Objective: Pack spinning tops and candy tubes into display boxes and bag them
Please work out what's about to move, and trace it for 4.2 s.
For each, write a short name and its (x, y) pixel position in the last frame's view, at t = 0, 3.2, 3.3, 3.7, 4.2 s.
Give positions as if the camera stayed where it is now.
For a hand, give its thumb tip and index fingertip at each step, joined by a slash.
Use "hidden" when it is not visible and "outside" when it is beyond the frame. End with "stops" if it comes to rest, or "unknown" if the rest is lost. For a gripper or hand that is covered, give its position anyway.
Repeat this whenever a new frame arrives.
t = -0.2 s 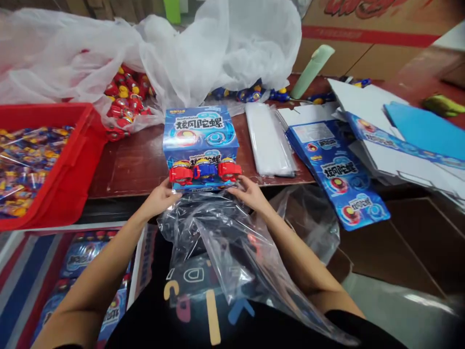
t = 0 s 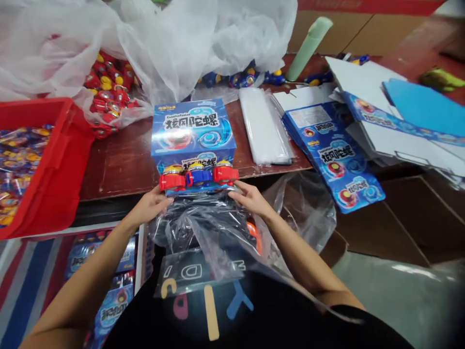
filled blue display box: (194, 145) hidden (201, 91) (200, 66) (207, 71)
clear plastic bag: (214, 238) hidden (203, 103) (203, 66) (207, 64)

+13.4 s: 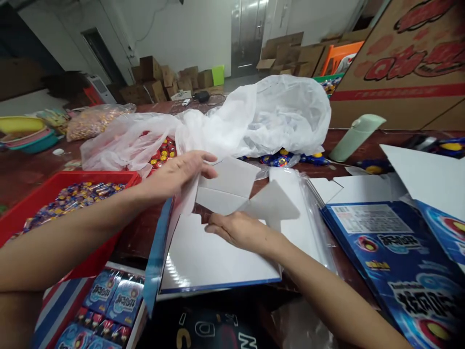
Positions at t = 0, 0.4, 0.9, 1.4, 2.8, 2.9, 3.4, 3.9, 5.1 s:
folding display box with turquoise flap: (218, 233) (213, 231) (205, 227) (194, 232) (178, 204) (177, 204) (184, 191) (196, 195) (174, 198)
left hand: (199, 154)/(212, 156) (197, 212)/(168, 170) (182, 200)/(177, 173) (144, 311)/(155, 280) (143, 265)/(131, 245) (148, 258)/(130, 243) (164, 210)/(140, 188) (177, 188)/(180, 184) (139, 190)/(144, 190)
right hand: (209, 230)/(213, 231) (208, 231)/(208, 230) (233, 225)/(238, 190) (229, 233)/(223, 223) (216, 241)/(219, 231) (208, 240)/(221, 219) (194, 212)/(196, 214) (208, 214)/(218, 197) (152, 215)/(157, 202)

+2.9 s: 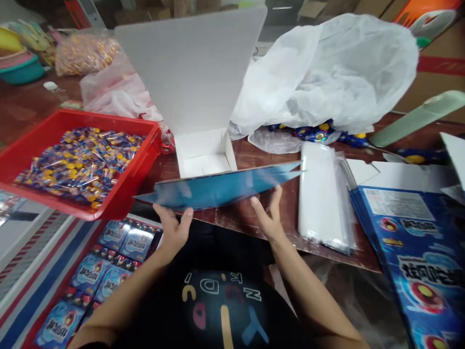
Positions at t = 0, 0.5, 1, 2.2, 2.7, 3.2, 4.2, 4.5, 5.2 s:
folding display box with turquoise flap: (207, 160) (213, 148) (224, 155) (196, 156) (171, 165) (174, 172) (187, 160) stops
red spinning top: hidden hidden hidden hidden hidden hidden hidden (235, 147) (209, 161)
left hand: (184, 208)/(160, 192) (202, 162)/(175, 132) (214, 141)/(214, 137) (161, 139)/(165, 142) (141, 154)/(142, 167) (144, 160)/(144, 169) (125, 151)/(124, 153) unknown
right hand: (255, 197)/(263, 180) (231, 169)/(226, 174) (244, 175)/(257, 158) (175, 170)/(177, 157) (200, 111)/(196, 116) (161, 87)/(169, 87) (230, 157)/(232, 148) (231, 151)/(233, 140) (196, 165)/(197, 152)

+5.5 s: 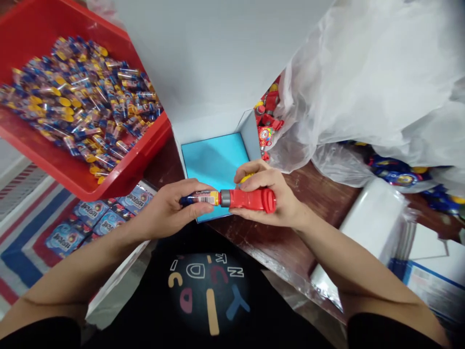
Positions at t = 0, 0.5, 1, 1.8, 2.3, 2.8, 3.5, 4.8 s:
red spinning top: (251, 198) (240, 186) (231, 144) (190, 143) stops
candy tube with yellow cap: (201, 198) (202, 191) (201, 149) hidden hidden hidden hidden hidden
red spinning top: hidden hidden hidden hidden (264, 136) (312, 165) (237, 201) (196, 170)
candy tube with yellow cap: hidden hidden hidden hidden hidden (125, 134) (202, 205) hidden
left hand: (213, 206)/(215, 198) (204, 198)/(209, 174) (221, 225)/(228, 211) (196, 194)/(200, 185) (142, 142)/(136, 135) (140, 151)/(137, 135) (202, 208)/(211, 196) (184, 149)/(196, 139)
right hand: (230, 215)/(243, 192) (226, 191)/(231, 174) (213, 162)/(220, 138) (195, 149)/(185, 134) (256, 156)/(248, 145) (300, 179)/(309, 154) (240, 199)/(235, 185) (196, 182)/(189, 157)

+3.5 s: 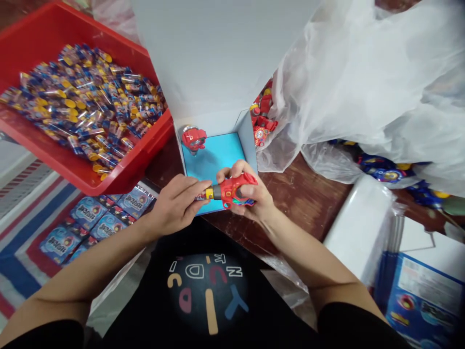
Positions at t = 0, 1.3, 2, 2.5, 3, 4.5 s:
red spinning top: (237, 189) (197, 164) (200, 159) stops
red spinning top: hidden hidden (263, 126) (277, 156) (231, 203) (283, 207)
candy tube with yellow cap: hidden hidden hidden (138, 174) (200, 198) (234, 206)
left hand: (204, 197)/(212, 185) (186, 143)/(198, 134) (132, 147)/(131, 144) (155, 181)/(145, 165) (205, 209)/(213, 192) (240, 208)/(239, 203)
right hand: (240, 185)/(234, 175) (197, 176)/(190, 152) (256, 141)/(253, 132) (280, 155)/(282, 141) (222, 216)/(225, 204) (276, 215)/(280, 203)

